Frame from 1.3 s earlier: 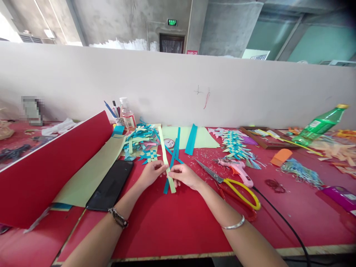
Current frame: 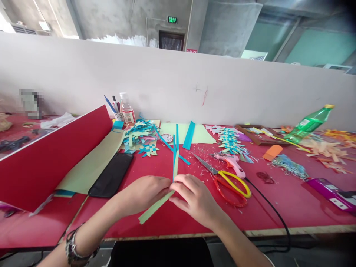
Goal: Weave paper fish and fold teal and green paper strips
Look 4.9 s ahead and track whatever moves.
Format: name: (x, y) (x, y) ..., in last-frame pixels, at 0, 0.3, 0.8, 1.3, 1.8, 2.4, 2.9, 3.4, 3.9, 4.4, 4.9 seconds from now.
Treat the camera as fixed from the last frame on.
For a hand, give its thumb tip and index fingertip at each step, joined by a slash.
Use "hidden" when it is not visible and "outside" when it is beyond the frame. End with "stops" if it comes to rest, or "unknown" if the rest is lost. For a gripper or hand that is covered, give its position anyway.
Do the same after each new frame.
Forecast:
light green paper strip: (169, 193) (171, 200) (170, 204) (167, 203) (166, 206) (199, 194) (195, 195) (196, 193) (194, 194) (176, 201) (176, 201)
left hand: (171, 191)/(170, 196) (171, 198)/(170, 201) (169, 201)/(166, 208) (167, 201)/(167, 204) (167, 203)/(169, 203) (166, 207)/(167, 206) (159, 204)/(156, 208) (156, 202)/(154, 205) (161, 220)/(168, 211) (172, 239)/(166, 209) (171, 240)/(164, 207)
right hand: (173, 196)/(170, 189) (173, 204)/(171, 196) (172, 207)/(170, 202) (173, 203)/(169, 200) (173, 204)/(171, 206) (173, 204)/(176, 210) (171, 202)/(172, 205) stops

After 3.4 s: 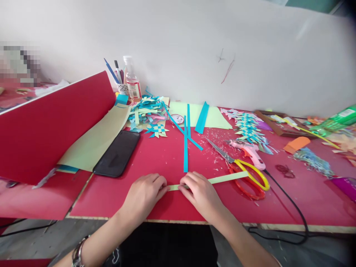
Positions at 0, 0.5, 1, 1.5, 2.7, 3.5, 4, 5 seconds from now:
light green paper strip: (210, 181) (208, 181) (187, 186) (186, 187) (187, 186) (176, 185) stops
left hand: (165, 186)/(162, 188) (171, 205)/(178, 195) (182, 224)/(175, 193) (181, 225)/(173, 191) (143, 218)/(149, 194) (193, 226)/(186, 191) (188, 222)/(184, 188) (139, 221)/(139, 193)
right hand: (181, 185)/(182, 189) (180, 186)/(182, 189) (180, 186)/(182, 189) (180, 186)/(183, 189) (194, 184)/(198, 188) (189, 184)/(192, 186) (204, 183)/(208, 185) (228, 187)/(215, 181)

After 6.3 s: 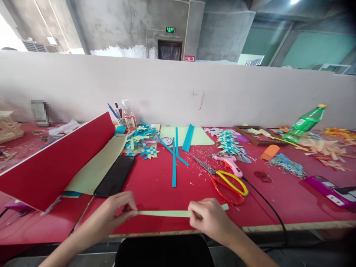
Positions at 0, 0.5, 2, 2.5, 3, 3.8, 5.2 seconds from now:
light green paper strip: (174, 214) (174, 198) (166, 185) (171, 193) (170, 196) (166, 200) (165, 203)
left hand: (135, 209)/(130, 217) (132, 186)/(127, 191) (156, 148)/(159, 153) (177, 166)/(176, 170) (176, 166)/(176, 173) (171, 159)/(171, 167) (171, 159)/(172, 169)
right hand: (196, 212)/(196, 218) (221, 206)/(222, 212) (164, 172)/(160, 184) (171, 151)/(170, 152) (171, 156)/(168, 160) (171, 157)/(173, 163) (171, 159)/(172, 166)

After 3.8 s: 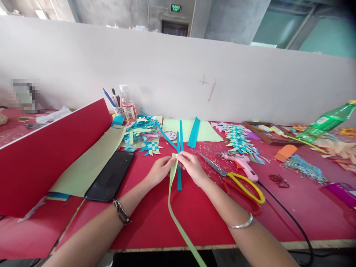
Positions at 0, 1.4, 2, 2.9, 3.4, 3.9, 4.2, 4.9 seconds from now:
light green paper strip: (170, 208) (169, 211) (165, 211) (178, 205) (180, 202) (177, 198) (170, 196) (168, 189)

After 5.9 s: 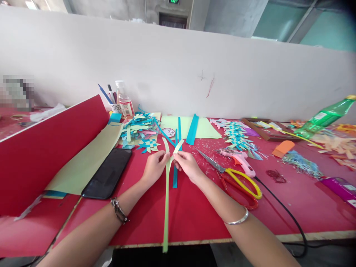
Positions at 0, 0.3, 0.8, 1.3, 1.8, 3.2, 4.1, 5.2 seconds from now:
light green paper strip: (167, 182) (170, 181) (175, 179) (173, 177) (170, 172) (169, 166) (170, 160) (170, 153)
left hand: (169, 154)/(165, 164) (174, 156)/(174, 167) (174, 155)/(173, 166) (171, 153)/(172, 166) (174, 155)/(176, 167) (172, 154)/(175, 167) (172, 154)/(171, 166) (172, 154)/(173, 165)

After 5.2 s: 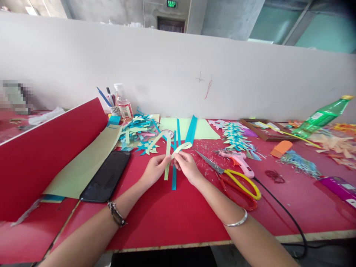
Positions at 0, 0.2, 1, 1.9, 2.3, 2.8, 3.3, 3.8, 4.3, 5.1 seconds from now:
light green paper strip: (169, 155) (169, 155) (166, 152) (166, 150) (168, 148) (168, 147) (167, 147) (158, 139) (169, 155) (152, 156)
left hand: (170, 155)/(171, 166) (171, 157)/(174, 169) (168, 155)/(166, 167) (169, 157)/(166, 166) (168, 157)/(167, 163) (169, 156)/(168, 167) (170, 155)/(167, 166) (161, 151)/(159, 159) (168, 159)/(173, 159) (146, 143)/(154, 136)
right hand: (174, 153)/(177, 163) (172, 155)/(174, 164) (172, 154)/(175, 164) (171, 157)/(174, 165) (171, 157)/(173, 163) (171, 156)/(173, 165) (170, 155)/(169, 164) (177, 151)/(180, 161) (174, 168)/(176, 176) (167, 163)/(170, 170)

